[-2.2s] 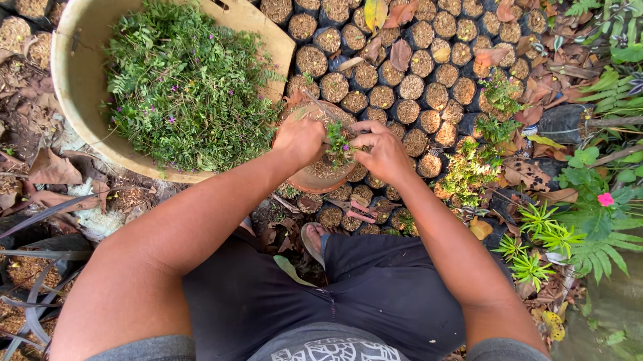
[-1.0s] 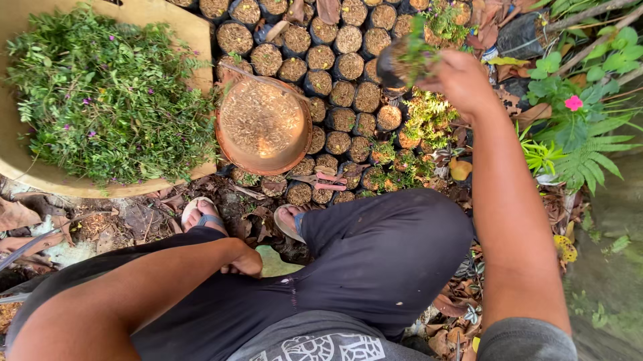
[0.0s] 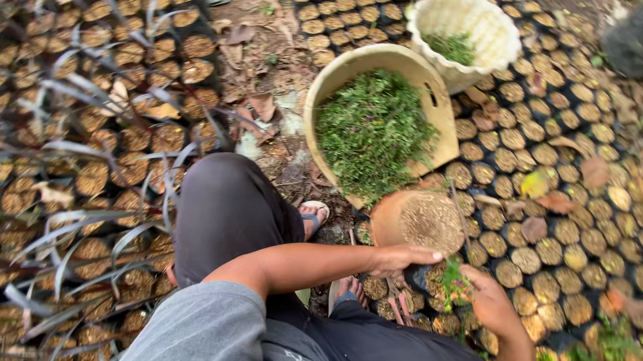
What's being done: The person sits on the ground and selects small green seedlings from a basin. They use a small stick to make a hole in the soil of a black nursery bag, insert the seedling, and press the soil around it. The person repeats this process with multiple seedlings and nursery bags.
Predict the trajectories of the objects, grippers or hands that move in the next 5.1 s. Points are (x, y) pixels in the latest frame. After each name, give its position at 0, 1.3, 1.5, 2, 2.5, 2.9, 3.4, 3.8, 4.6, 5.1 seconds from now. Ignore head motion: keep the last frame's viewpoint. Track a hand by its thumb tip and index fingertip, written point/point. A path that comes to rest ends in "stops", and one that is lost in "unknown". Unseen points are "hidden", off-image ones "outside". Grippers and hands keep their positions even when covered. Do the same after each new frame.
black nursery bag with flowering seedlings: (442, 283) (418, 268) (422, 268) (447, 270) (482, 277) (524, 278) (572, 337) outside (514, 357) (514, 357)
black nursery bag of soil: hidden hidden hidden (509, 357) (528, 282) (520, 312) hidden hidden (518, 338) (541, 264)
left hand: (441, 256)/(448, 262) (427, 250)/(431, 255) (430, 251)/(434, 257) (434, 263)/(439, 267) (446, 262)/(455, 267) (475, 268)/(484, 267) (529, 317)/(527, 309) (463, 303)/(461, 304) (457, 302)/(459, 305) (460, 248)/(461, 249)
right hand: (463, 288)/(450, 274) (496, 298)/(503, 298) (495, 300)/(502, 300) (524, 348)/(537, 350) (550, 301)/(545, 301) (531, 308)/(522, 303) (539, 360)/(536, 356) outside/(524, 356) (522, 322)/(521, 322) (556, 280)/(548, 275)

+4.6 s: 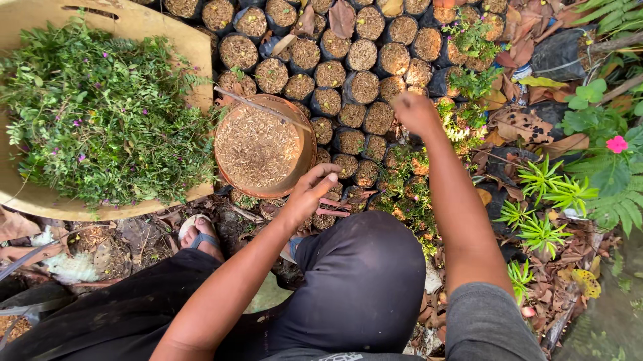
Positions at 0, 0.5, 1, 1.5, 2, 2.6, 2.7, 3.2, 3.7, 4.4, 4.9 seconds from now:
black nursery bag of soil: (405, 120) (354, 66) (264, 136) (267, 136) (264, 140) stops
small wooden stick: (263, 108) (263, 108) (263, 108) (295, 78) (269, 114) (253, 143) (237, 137) (262, 132) (258, 137) (258, 140) (264, 128)
left hand: (335, 176)/(341, 170) (277, 154)/(282, 146) (256, 142)/(250, 132) (257, 136)/(249, 127) (270, 152)/(250, 120) stops
right hand: (396, 108)/(398, 106) (374, 69)/(368, 67) (274, 129)/(283, 113) (311, 105)/(313, 101) (261, 134)/(261, 124) (251, 149)/(259, 140) (249, 149)/(256, 140) (255, 153)/(264, 139) (258, 153)/(251, 143) (257, 149)/(253, 143) (249, 146)/(263, 136)

